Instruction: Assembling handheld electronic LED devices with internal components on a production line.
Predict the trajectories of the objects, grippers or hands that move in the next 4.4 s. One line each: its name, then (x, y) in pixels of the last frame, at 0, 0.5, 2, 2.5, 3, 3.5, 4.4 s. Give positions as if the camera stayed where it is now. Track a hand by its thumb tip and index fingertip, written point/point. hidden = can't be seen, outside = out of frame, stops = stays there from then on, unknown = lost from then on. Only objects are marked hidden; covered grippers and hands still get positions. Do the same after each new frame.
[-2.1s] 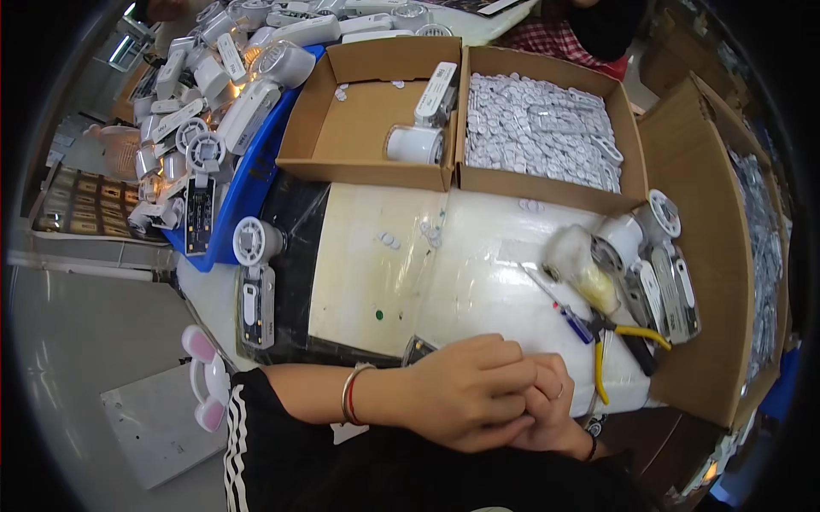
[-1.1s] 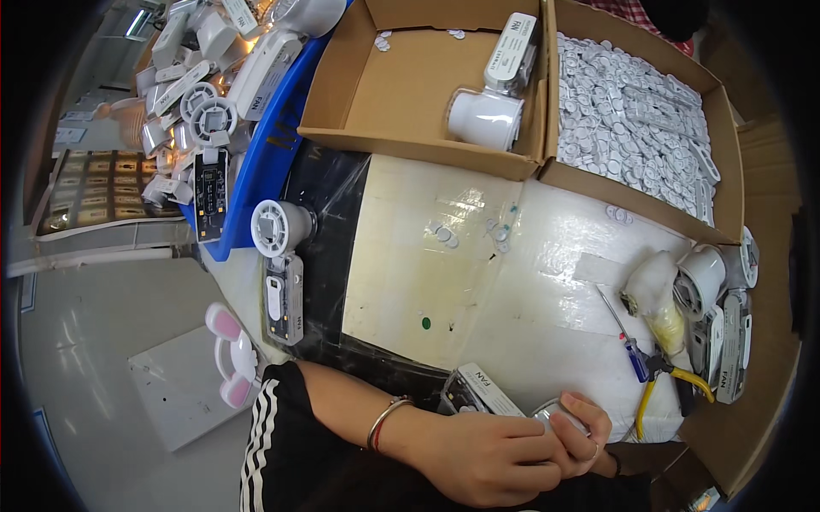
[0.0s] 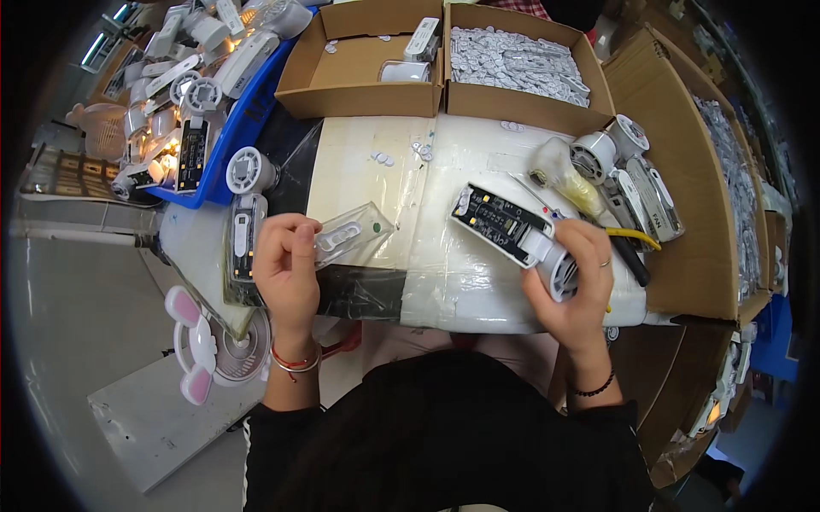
white handheld fan: (523, 238) (542, 214) (494, 186) stops
clear plastic cover: (348, 236) (358, 237) (469, 288) (466, 287) (450, 292) (443, 294) (450, 292)
small white button strip: (340, 236) (404, 240) stops
small white button strip: (511, 125) (511, 125) hidden hidden (473, 285) (460, 278) hidden
left hand: (306, 227)/(310, 249) (359, 265)/(337, 264) (453, 306)/(453, 284) (448, 303)/(448, 278) (451, 304)/(451, 270) (454, 307)/(454, 270) (447, 307)/(441, 280)
right hand: (538, 264)/(558, 225) (555, 228)/(572, 194) (517, 120)/(514, 120) (516, 128)/(503, 116) (480, 285)/(481, 274) (474, 280)/(475, 271) (487, 207)/(484, 195)

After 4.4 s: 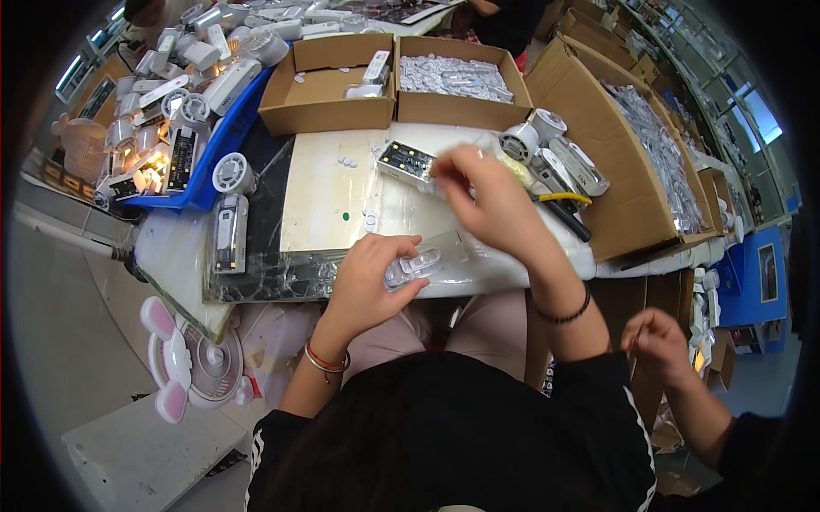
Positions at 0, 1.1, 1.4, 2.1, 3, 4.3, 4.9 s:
clear plastic cover: (420, 261) (430, 257) (430, 257) (430, 257) (430, 257) (442, 252) (473, 246)
left hand: (418, 281)/(410, 253) (397, 258)/(389, 228) (347, 160)/(352, 141) (342, 258)/(340, 235) (374, 272)/(378, 256) (416, 273)/(419, 237) (459, 264)/(470, 237)
right hand: (444, 179)/(441, 170) (524, 238)/(521, 225) (524, 240)/(521, 232) (477, 93)/(474, 91) (508, 103)/(505, 104) (508, 260)/(505, 245) (506, 257)/(505, 245)

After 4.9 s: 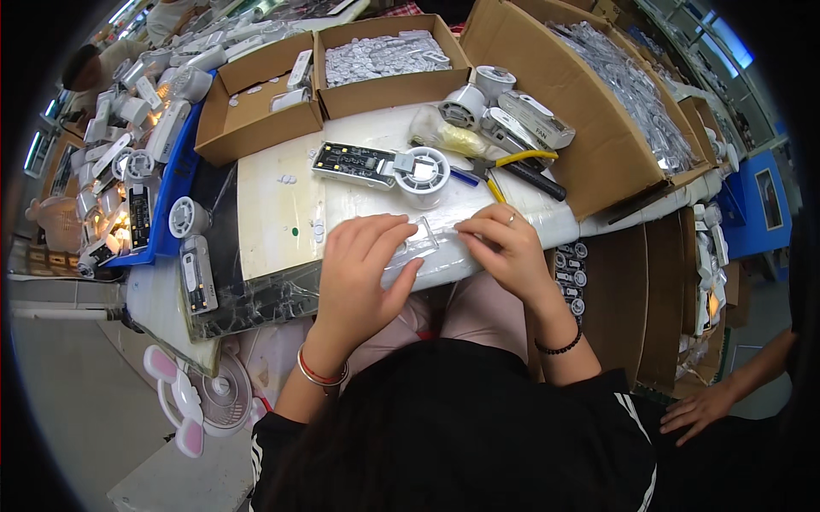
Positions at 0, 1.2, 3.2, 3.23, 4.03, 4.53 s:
clear plastic cover: (415, 239) (387, 254) stops
yellow-handled cutting pliers: (497, 170) (497, 170) (496, 179) (498, 182) (467, 336) (465, 331)
small white button strip: hidden hidden (400, 302) (402, 303) (421, 328) (421, 334)
left hand: (409, 259)/(412, 231) (290, 304)/(286, 288) (393, 308)/(406, 293) (393, 307)/(406, 292) (408, 322)/(414, 315) (409, 329)/(414, 322)
right hand: (464, 237)/(460, 226) (409, 62)/(403, 64) (511, 223)/(517, 156) (515, 224)/(518, 160) (482, 339)/(465, 298) (480, 333)/(465, 303)

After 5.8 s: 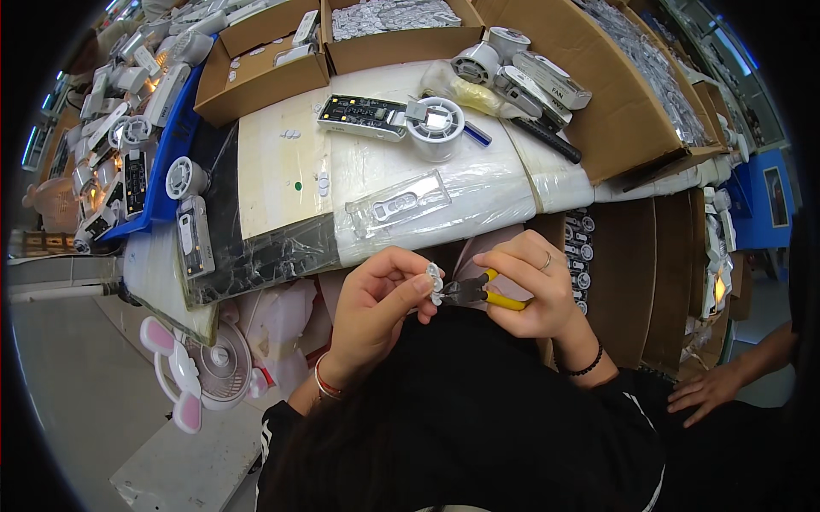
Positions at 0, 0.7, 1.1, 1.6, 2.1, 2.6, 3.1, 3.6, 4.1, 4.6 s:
white handheld fan: (392, 122) (392, 122) (392, 122) (392, 122) (392, 122) (392, 122) (423, 105) (339, 132) (355, 199) (365, 210)
clear plastic cover: (398, 204) (398, 204) (398, 204) (398, 204) (390, 209) (396, 205) (392, 213) (392, 213) (375, 231) (378, 235)
yellow-handled cutting pliers: (482, 291) (509, 204) (512, 147) (519, 148) stops
small white button strip: (427, 277) (421, 269) (372, 234) (399, 204) (393, 206) (394, 206) (395, 207) hidden hidden hidden
right hand: (495, 289)/(482, 259) (514, 218)/(520, 190) (510, 158)/(523, 129) (428, 212)/(414, 195) (425, 207)/(417, 199) (434, 210)/(427, 187) (426, 133)/(468, 64) (395, 216)/(391, 38) (390, 222)/(367, 161) (391, 232)/(367, 184)

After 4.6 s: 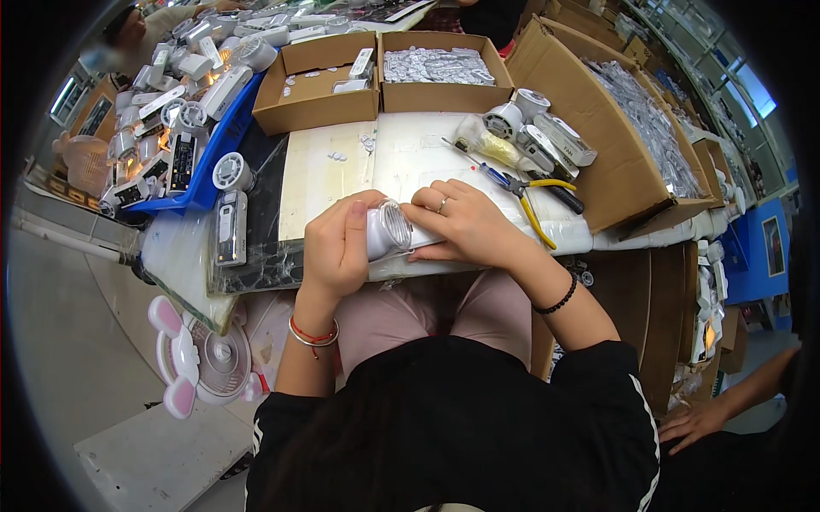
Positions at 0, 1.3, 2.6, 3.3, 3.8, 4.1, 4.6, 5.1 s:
white handheld fan: (400, 230) (410, 231) (447, 239) stops
clear plastic cover: (406, 255) (414, 247) (449, 274) stops
left hand: (357, 202)/(379, 201) (391, 199)/(390, 208) (441, 271)/(427, 224) (448, 299)/(433, 226) (450, 295)/(434, 228) stops
right hand: (417, 255)/(403, 210) (405, 267)/(401, 207) (447, 253)/(441, 217) (441, 281)/(442, 227) (443, 277)/(445, 223) stops

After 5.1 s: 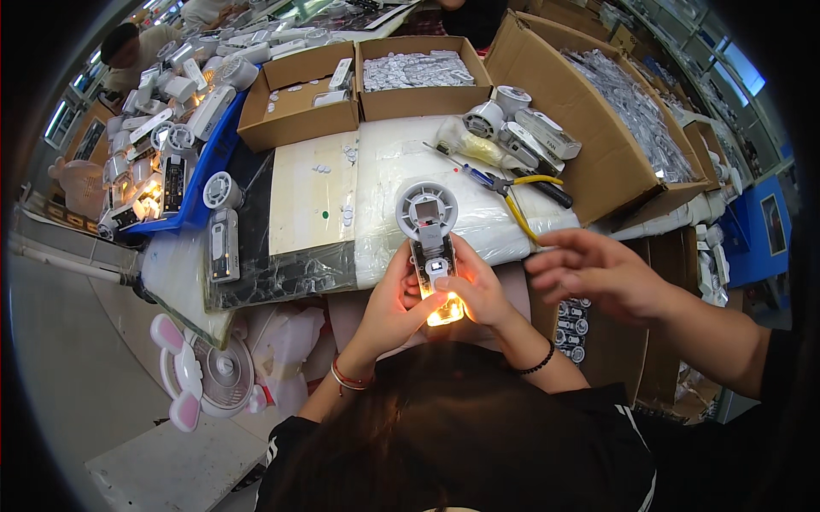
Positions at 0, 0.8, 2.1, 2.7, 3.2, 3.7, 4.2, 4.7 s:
white handheld fan: (432, 251) (607, 197) hidden hidden hidden (787, 315) stops
clear plastic cover: (438, 280) (611, 260) hidden hidden hidden (739, 407) stops
white handheld fan with exposed circuit board: (173, 168) (173, 168) (173, 168) (151, 172) (410, 210) (406, 220) stops
left hand: (442, 297)/(422, 234) (369, 249)/(376, 234) (160, 192)/(157, 180) (134, 182)/(142, 189) (414, 230)/(407, 208) (378, 219)/(366, 193) (371, 222)/(363, 194) (373, 227)/(352, 187)
right hand: (435, 281)/(428, 232) (606, 263)/(539, 212) (480, 252)/(479, 246) (471, 251)/(469, 245) (419, 273)/(437, 198) (434, 271)/(437, 209) stops

